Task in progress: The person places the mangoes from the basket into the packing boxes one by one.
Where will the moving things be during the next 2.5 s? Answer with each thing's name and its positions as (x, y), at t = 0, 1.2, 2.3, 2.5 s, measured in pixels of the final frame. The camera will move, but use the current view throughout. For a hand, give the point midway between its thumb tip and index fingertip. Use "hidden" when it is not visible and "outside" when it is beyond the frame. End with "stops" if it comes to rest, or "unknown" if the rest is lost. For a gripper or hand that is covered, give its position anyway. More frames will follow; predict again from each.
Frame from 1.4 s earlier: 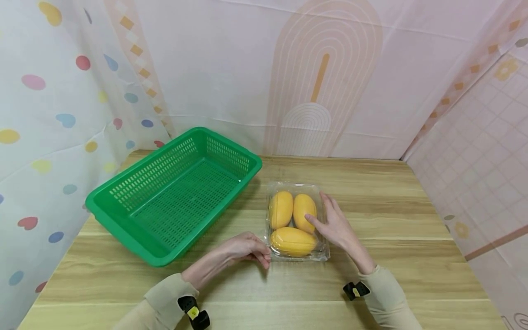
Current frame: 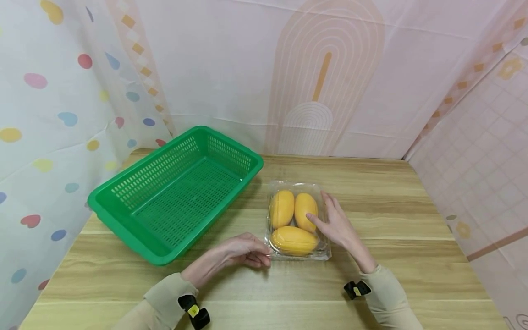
left hand: (260, 254) (258, 252) (258, 184) (259, 183)

